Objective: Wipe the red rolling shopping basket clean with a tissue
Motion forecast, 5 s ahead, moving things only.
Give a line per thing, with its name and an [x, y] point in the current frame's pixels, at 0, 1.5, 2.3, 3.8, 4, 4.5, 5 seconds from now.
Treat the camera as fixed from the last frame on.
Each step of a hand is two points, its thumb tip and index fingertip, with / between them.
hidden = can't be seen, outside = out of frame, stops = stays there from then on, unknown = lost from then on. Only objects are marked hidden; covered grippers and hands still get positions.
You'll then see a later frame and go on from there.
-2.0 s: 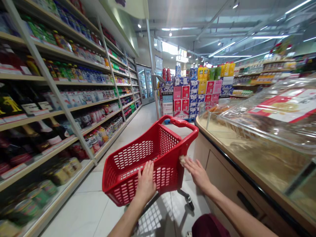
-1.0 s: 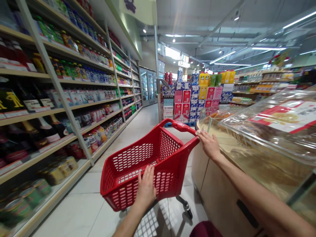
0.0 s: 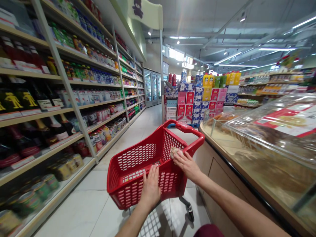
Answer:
red rolling shopping basket: [152, 165] [155, 164] [162, 158] [175, 155] [174, 155] stops
white tissue: [174, 152] [164, 158] [159, 162] [176, 172] [195, 169] [184, 169] [197, 182]
left hand: [155, 188]/[158, 168] [146, 193]/[150, 172] [146, 198]/[145, 177] [164, 190]/[170, 173] [164, 189]/[170, 172] [162, 189]/[167, 173] [159, 191]/[165, 175]
right hand: [183, 158]/[177, 155] [172, 166]/[165, 162] [167, 170]/[159, 165] [184, 185]/[176, 177] [197, 183]/[188, 174] [198, 181]/[189, 172] [204, 196]/[195, 184]

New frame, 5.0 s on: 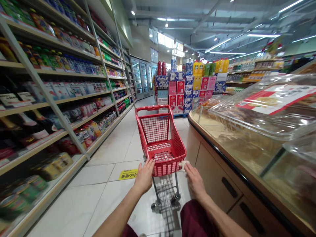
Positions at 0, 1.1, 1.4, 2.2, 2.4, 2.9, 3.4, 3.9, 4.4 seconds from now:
white tissue: [184, 165] [171, 182] [174, 170] [175, 158] [171, 162] [159, 164] [164, 182] [178, 159] [164, 178]
left hand: [148, 177]/[154, 162] [149, 180]/[154, 164] [170, 181]/[172, 179] [154, 175]/[157, 161] [157, 177]/[160, 161] [164, 167]/[168, 164] [165, 171]/[167, 174] [156, 171]/[156, 160] [146, 172]/[151, 159]
right hand: [191, 175]/[182, 167] [177, 182]/[169, 176] [180, 170]/[176, 161] [179, 166]/[171, 161] [179, 170]/[171, 165] [166, 176]/[162, 165] [168, 185]/[160, 172] [185, 168]/[178, 162] [161, 180]/[154, 178]

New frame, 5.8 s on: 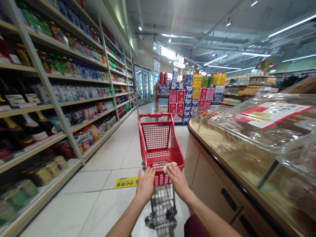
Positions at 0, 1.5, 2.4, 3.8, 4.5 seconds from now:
red rolling shopping basket: [159, 151] [159, 153] [153, 156] [150, 157] [150, 160]
white tissue: [169, 167] [183, 161] [185, 164] [165, 160] [152, 158]
left hand: [149, 181]/[155, 170] [166, 180]/[169, 169] [152, 173]/[155, 158] [148, 174]/[150, 158] [135, 174]/[136, 157]
right hand: [177, 171]/[172, 167] [189, 166]/[183, 160] [190, 170]/[184, 162] [177, 168]/[169, 160] [164, 166]/[157, 158]

